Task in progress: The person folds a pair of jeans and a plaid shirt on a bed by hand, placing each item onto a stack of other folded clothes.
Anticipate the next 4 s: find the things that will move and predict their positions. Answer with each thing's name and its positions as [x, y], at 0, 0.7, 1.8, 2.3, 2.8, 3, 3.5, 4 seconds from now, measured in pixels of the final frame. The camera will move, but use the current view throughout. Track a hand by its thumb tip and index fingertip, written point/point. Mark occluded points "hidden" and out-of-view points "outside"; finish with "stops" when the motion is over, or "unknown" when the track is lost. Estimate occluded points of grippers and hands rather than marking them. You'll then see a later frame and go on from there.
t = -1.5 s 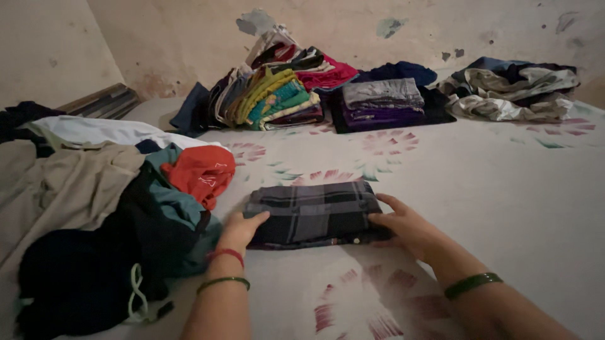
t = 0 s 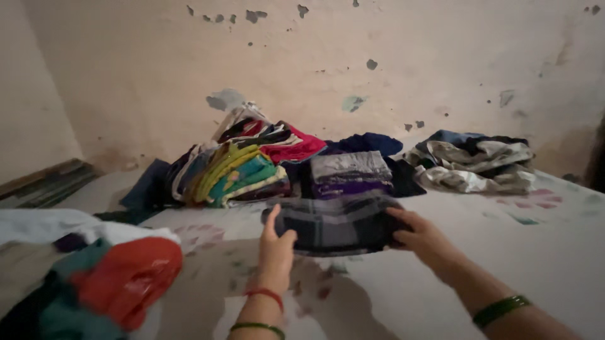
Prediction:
folded grey plaid shirt: [336, 225] [342, 177] [331, 150] stops
black garment with teal and orange parts: [76, 293] [76, 293] [76, 293] [76, 293] [173, 244] [174, 267] [207, 252] [295, 226]
left hand: [292, 235]/[280, 206] [319, 199]/[301, 180] [336, 219]/[323, 212] [330, 241]/[314, 231] [171, 309]/[158, 290] outside [236, 304]/[227, 281] [297, 316]/[289, 297]
right hand: [396, 235]/[386, 213] [391, 193]/[385, 178] [372, 214]/[383, 206] [339, 245]/[340, 232] [236, 305]/[243, 292] outside/[194, 339] outside/[188, 324] [351, 244]/[347, 225]

